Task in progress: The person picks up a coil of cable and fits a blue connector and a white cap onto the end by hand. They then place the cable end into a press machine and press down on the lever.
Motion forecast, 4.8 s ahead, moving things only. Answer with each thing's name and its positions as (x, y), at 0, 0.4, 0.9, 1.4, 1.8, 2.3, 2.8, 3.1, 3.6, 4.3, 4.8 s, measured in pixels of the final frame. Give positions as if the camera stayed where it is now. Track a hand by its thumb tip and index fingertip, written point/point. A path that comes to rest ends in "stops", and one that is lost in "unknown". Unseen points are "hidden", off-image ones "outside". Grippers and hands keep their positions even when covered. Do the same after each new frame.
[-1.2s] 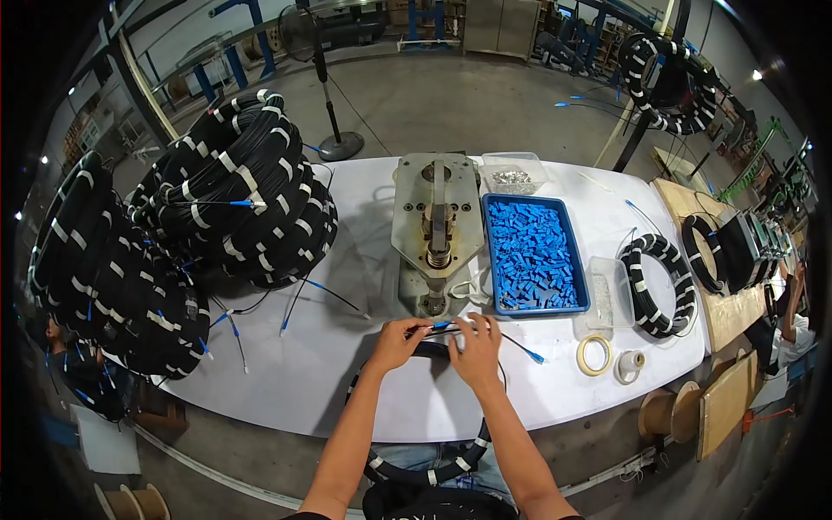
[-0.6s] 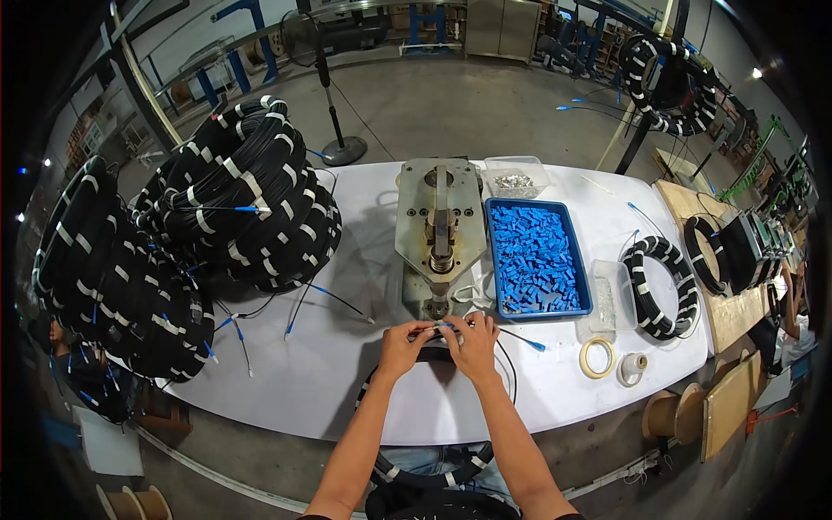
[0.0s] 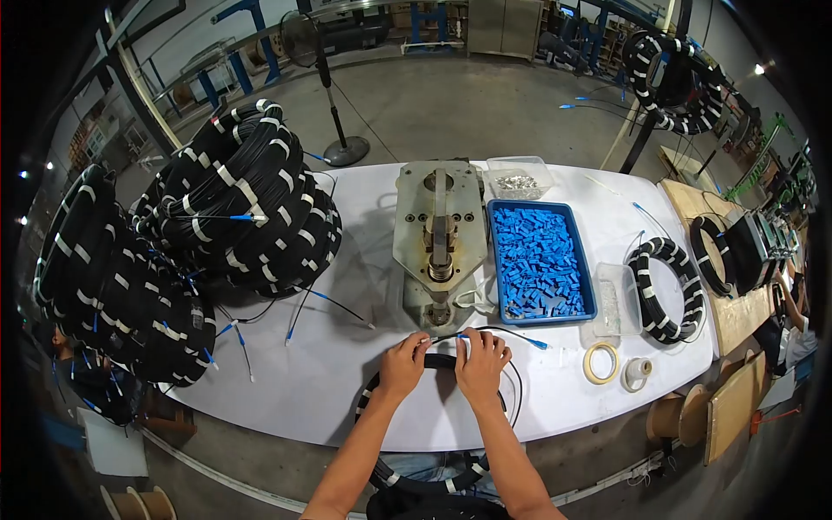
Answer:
left hand: (427, 342)/(424, 336) (428, 326)/(427, 320) (424, 319)/(426, 314) stops
right hand: (460, 342)/(467, 334) (460, 325)/(466, 320) stops

